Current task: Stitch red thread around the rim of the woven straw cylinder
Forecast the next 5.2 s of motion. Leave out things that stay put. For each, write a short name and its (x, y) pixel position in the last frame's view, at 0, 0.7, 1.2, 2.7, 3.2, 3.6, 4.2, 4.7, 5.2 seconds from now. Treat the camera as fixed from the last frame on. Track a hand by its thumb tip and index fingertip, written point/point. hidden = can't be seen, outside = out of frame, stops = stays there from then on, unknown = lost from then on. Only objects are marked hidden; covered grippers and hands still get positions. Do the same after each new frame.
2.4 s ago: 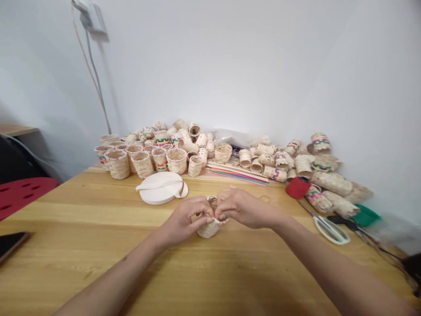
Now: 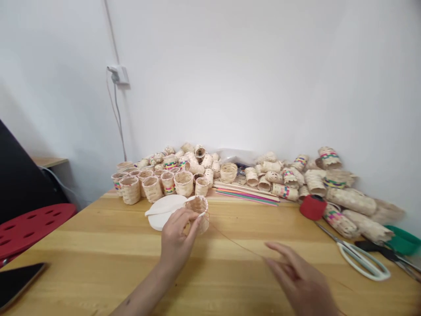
woven straw cylinder with white rim: (198, 216) (192, 211) (196, 211) (213, 237) (209, 237) (214, 238) (216, 242) (216, 241) (219, 240)
red thread with needle: (247, 248) (246, 227) (249, 224) hidden (250, 217) hidden hidden hidden (237, 236)
left hand: (199, 218)/(200, 221) (195, 214)/(196, 217) (200, 219)/(201, 222) (199, 215)/(200, 219) (202, 221)/(200, 232) (200, 222)/(204, 224) (210, 235)/(217, 242) (209, 233)/(221, 237) (220, 237)/(220, 216)
right hand: (256, 252)/(254, 240) (228, 237)/(228, 244) (208, 229)/(211, 239) (224, 231)/(224, 239) (223, 236)/(224, 245) (229, 229)/(227, 238) (228, 235)/(225, 237) (227, 230)/(227, 238) (230, 225)/(232, 234)

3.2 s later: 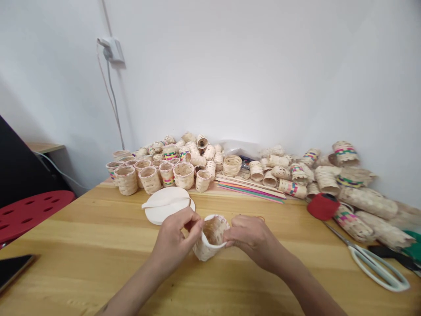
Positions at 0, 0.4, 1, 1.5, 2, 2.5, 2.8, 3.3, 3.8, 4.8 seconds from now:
woven straw cylinder with white rim: (210, 239) (217, 239) (219, 245) (219, 243) (221, 240) (220, 239) (221, 241) (220, 240) (216, 238) (219, 242)
red thread with needle: (259, 219) hidden hidden hidden (242, 238) (242, 237) (243, 237) (234, 236) (234, 230) (232, 237)
left hand: (203, 220)/(201, 232) (201, 221)/(205, 224) (212, 237)/(221, 244) (211, 235)/(225, 239) (224, 239)/(223, 213) (221, 234)/(226, 215) (219, 234)/(226, 215) (216, 237)/(227, 232) (216, 231)/(222, 229) (221, 240)/(224, 248)
right hand: (227, 239)/(228, 247) (234, 231)/(231, 239) (233, 237)/(229, 238) (232, 232)/(231, 239) (235, 226)/(237, 235) (235, 226)/(232, 227) (236, 226)/(233, 228) (231, 229)/(230, 235) (236, 221)/(229, 213) (238, 227)/(229, 236)

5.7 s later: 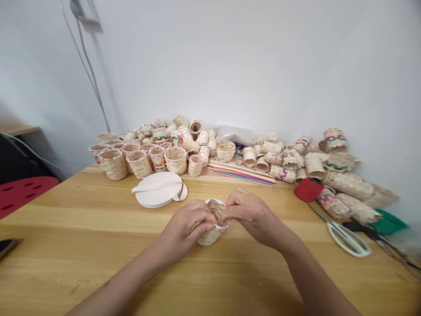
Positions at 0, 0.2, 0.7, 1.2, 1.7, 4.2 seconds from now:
woven straw cylinder with white rim: (211, 223) (212, 223) (213, 224) (212, 223) (212, 223) (192, 197)
red thread with needle: (224, 223) (225, 223) (225, 225) (226, 218) (225, 223) (234, 232)
left hand: (217, 222)/(218, 231) (218, 222)/(218, 232) (220, 222)/(218, 233) (217, 222)/(219, 228) (218, 221)/(218, 227) (191, 197)/(195, 200)
right hand: (228, 212)/(221, 225) (226, 213)/(221, 227) (226, 214)/(224, 229) (228, 210)/(222, 215) (223, 213)/(219, 216) (270, 282)/(249, 275)

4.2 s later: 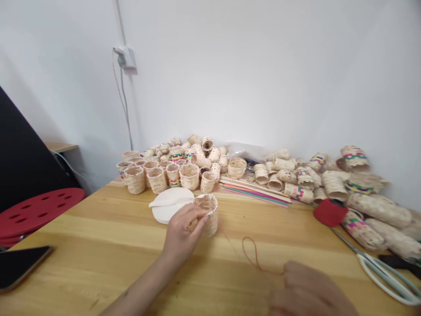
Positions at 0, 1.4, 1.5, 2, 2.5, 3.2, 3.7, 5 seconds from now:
woven straw cylinder with white rim: (207, 216) (227, 241) (227, 242) (230, 243) (230, 244) (229, 242) (230, 244) (229, 246)
red thread with needle: (250, 255) (248, 234) (247, 235) (241, 247) (241, 249) (242, 244) (240, 249) (239, 254)
left hand: (206, 215)/(210, 219) (227, 241)/(230, 247) (228, 242)/(230, 249) (230, 248)/(235, 256) (231, 249)/(232, 259) (229, 246)/(233, 254) (233, 250)/(232, 259) (229, 250)/(232, 261)
right hand: (292, 315)/(268, 307) (254, 229)/(245, 229) (252, 233)/(243, 236) (252, 237)/(240, 247) (249, 238)/(241, 253) (251, 236)/(243, 244) (248, 238)/(241, 250) (243, 239)/(239, 255)

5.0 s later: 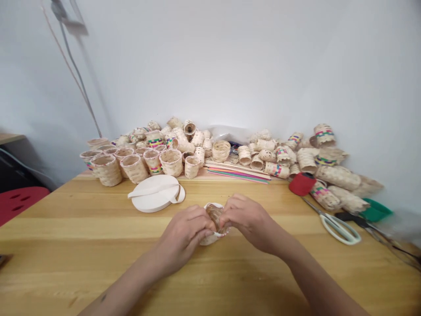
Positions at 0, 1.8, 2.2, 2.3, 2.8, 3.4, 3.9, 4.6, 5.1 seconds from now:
woven straw cylinder with white rim: (212, 225) (169, 190) (193, 201) (194, 201) (192, 197) (187, 197) (195, 211) (213, 221) (214, 220)
red thread with needle: (222, 230) hidden hidden (289, 235) (261, 216) (256, 223) (248, 237) (267, 218) (265, 219)
left hand: (212, 228)/(215, 238) (168, 187)/(174, 187) (191, 203)/(196, 203) (193, 205)/(198, 205) (194, 204)/(200, 197) (184, 200)/(192, 194) (194, 206)/(199, 197) (202, 223)/(210, 209) (214, 226)/(218, 228)

